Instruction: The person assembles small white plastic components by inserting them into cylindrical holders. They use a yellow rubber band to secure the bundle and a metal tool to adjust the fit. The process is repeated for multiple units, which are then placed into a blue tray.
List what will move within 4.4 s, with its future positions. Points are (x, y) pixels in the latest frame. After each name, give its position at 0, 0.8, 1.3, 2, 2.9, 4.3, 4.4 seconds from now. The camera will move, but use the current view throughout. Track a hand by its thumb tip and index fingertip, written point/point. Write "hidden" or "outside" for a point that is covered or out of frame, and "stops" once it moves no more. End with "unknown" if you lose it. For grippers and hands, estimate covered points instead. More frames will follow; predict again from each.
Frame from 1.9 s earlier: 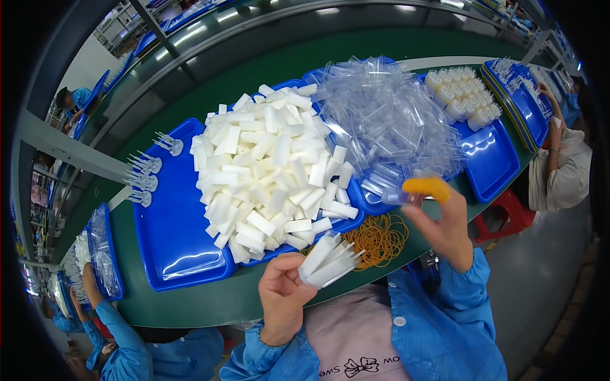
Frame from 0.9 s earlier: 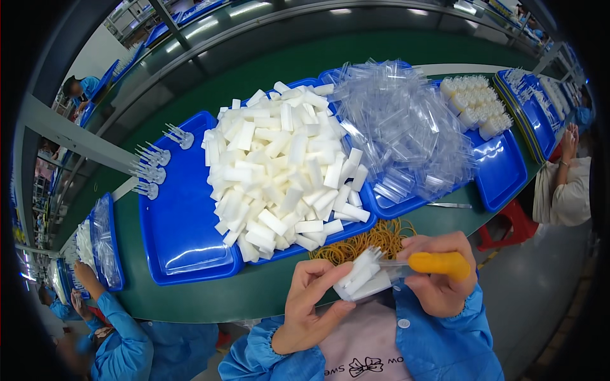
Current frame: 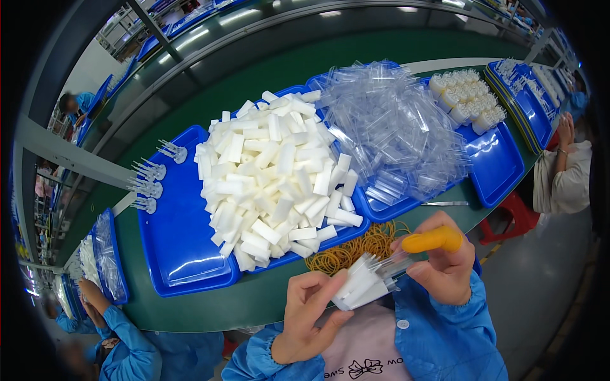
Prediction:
white cylindrical bundle on pronged holder: (361, 285) (362, 281) (361, 289) (342, 318) (300, 307) stops
clear plastic divider: (395, 266) (383, 272) (366, 263) hidden hidden hidden hidden
left hand: (354, 312)/(342, 277) (351, 305)/(351, 278) (350, 287)/(372, 262) (330, 306)/(356, 280) (329, 317)/(301, 267) (329, 326)/(321, 300) (325, 327)/(316, 300)
right hand: (407, 270)/(409, 242) (399, 280)/(402, 256) (375, 298)/(370, 242) (343, 330)/(323, 302) (331, 271)/(332, 263) (353, 320)/(348, 310) (354, 314)/(352, 301)

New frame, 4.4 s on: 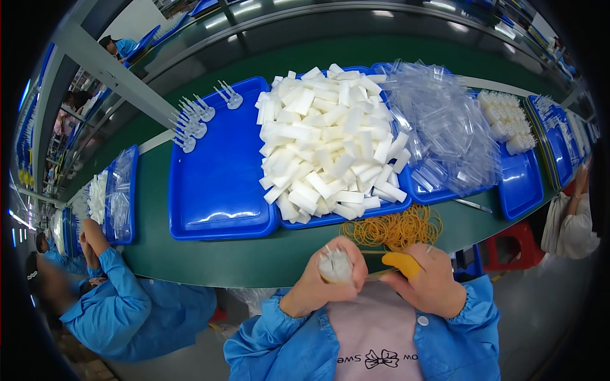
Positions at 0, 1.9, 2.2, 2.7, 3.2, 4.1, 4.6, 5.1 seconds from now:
white cylindrical bundle on pronged holder: (335, 267) (348, 251) (361, 259) (369, 262) (365, 264) (359, 263) (359, 259) (364, 263)
yellow rubber band: (368, 267) (347, 258) (358, 263) (364, 267) (361, 269) (356, 268) (357, 267) (363, 269)
metal tweezers: (474, 205) (500, 228) (480, 225) (424, 230) (428, 220) (416, 224) (427, 208) (424, 210)
left hand: (359, 292)/(355, 261) (363, 267)/(361, 220) (376, 273)/(370, 230) (381, 272)/(375, 232) (383, 283)/(381, 243) (376, 275)/(373, 238) (369, 273)/(371, 244) (363, 265)/(370, 242)
right hand: (384, 286)/(386, 271) (494, 227)/(493, 222) (473, 223)/(464, 220) (409, 240)/(399, 237) (419, 226)/(407, 226) (392, 244)/(387, 237) (411, 222)/(399, 222) (409, 222)/(396, 222)

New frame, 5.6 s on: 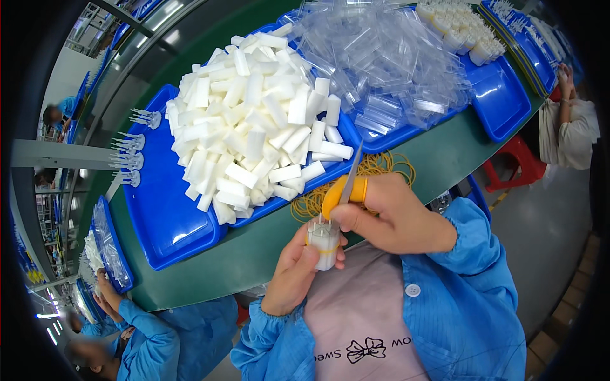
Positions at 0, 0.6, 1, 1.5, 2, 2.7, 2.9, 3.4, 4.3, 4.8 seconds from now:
white cylindrical bundle on pronged holder: (323, 245) (327, 249) (328, 251) (330, 256) (327, 257) (302, 238) (312, 238) (333, 248) (326, 247) (325, 249)
yellow rubber band: (325, 251) (328, 253) (327, 256) (327, 263) (325, 264) (305, 239) (316, 234) (337, 237) (337, 238) (338, 242)
metal tweezers: (349, 186) (351, 171) (345, 170) (339, 177) (336, 182) (447, 157) (444, 137) stops
left hand: (310, 247)/(331, 219) (302, 242)/(343, 226) (303, 237)/(346, 225) (303, 237)/(347, 228) (303, 237)/(344, 228) (279, 222)/(320, 208) (295, 233)/(325, 206) (319, 243)/(344, 213) (328, 251)/(343, 214) (328, 252)/(343, 217)
right hand: (337, 213)/(335, 213) (346, 182)/(336, 193) (340, 180)/(331, 194) (332, 192)/(326, 204) (330, 195)/(323, 207) (456, 155)/(456, 143) (443, 166)/(446, 145) (343, 275)/(327, 219) (346, 272)/(331, 217) (347, 272)/(334, 218)

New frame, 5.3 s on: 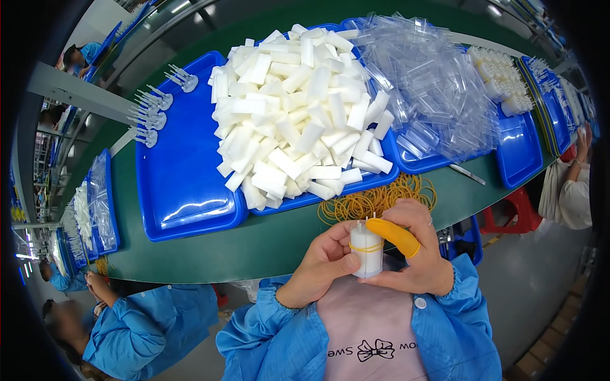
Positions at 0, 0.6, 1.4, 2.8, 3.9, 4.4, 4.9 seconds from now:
white cylindrical bundle on pronged holder: (366, 250) (369, 251) (532, 147) (510, 109) stops
yellow rubber band: (366, 249) (369, 250) (527, 148) hidden hidden hidden hidden
gray pronged holder: hidden hidden hidden (140, 120) (232, 232) (360, 262) (359, 258)
white plastic sleeve: hidden hidden hidden hidden (396, 158) (393, 198) (387, 220)
left hand: (355, 257)/(368, 225) (355, 255)/(376, 227) (306, 253)/(307, 228) (152, 126)/(145, 128) (234, 252)/(217, 245) (346, 292)/(342, 276) (345, 285)/(345, 271)
right hand: (367, 273)/(374, 227) (366, 279)/(375, 228) (526, 155)/(536, 140) (356, 200)/(356, 172) (392, 164)/(400, 148) (407, 184)/(384, 172) (399, 206)/(377, 195)

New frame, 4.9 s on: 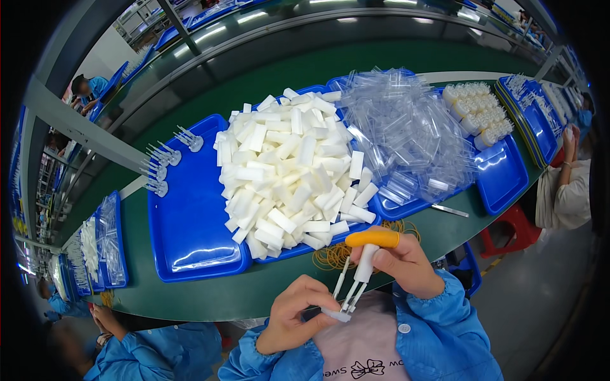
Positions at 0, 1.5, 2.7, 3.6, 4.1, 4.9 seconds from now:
gray pronged holder: (347, 295) (348, 287) (341, 268) (359, 285) (352, 284) (357, 277)
white plastic sleeve: (366, 263) (356, 289) (349, 270) hidden hidden hidden
white plastic sleeve: hidden hidden hidden (374, 236) (358, 275) hidden
left hand: (337, 318)/(335, 306) (340, 309)/(339, 298) (329, 289)/(324, 271) (342, 305)/(349, 301) (343, 297)/(328, 274) (344, 296)/(335, 270)
right hand: (375, 251)/(357, 243) (389, 225)/(377, 229) (359, 199)/(363, 185) (380, 226)/(373, 214) (363, 264)/(361, 255) (368, 252)/(365, 247)

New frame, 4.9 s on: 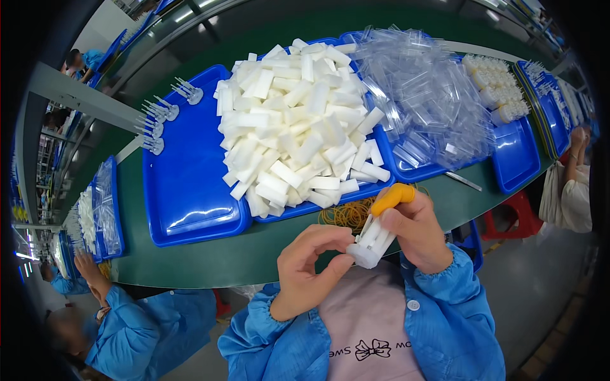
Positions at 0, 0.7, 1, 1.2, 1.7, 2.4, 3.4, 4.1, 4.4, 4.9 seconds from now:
gray pronged holder: (369, 243) (361, 240) (361, 242) (362, 244) (367, 244) (308, 233) (341, 262) (330, 242) (324, 233) (335, 242)
white plastic sleeve: (378, 230) (368, 230) (366, 233) (367, 235) (367, 238) hidden hidden hidden hidden hidden
white plastic sleeve: hidden hidden hidden hidden hidden (309, 154) (358, 223) (327, 236) (325, 229) hidden
white plastic sleeve: hidden hidden hidden hidden hidden hidden hidden hidden (339, 135) (351, 186)
left hand: (354, 264)/(345, 233) (343, 256)/(340, 227) (339, 254)/(341, 236) (341, 258)/(341, 239) (350, 263)/(351, 243) (294, 252)/(290, 235) (327, 290)/(331, 284) (322, 265)/(310, 251) (316, 257)/(309, 247) (327, 267)/(328, 259)
right hand: (384, 214)/(379, 209) (377, 212)/(370, 205) (374, 213)/(370, 208) (373, 214)/(368, 209) (372, 217)/(369, 212) (330, 159)/(331, 145) (362, 206)/(351, 194) (346, 192)/(341, 170) (341, 143)/(343, 130) (362, 168)/(344, 163)

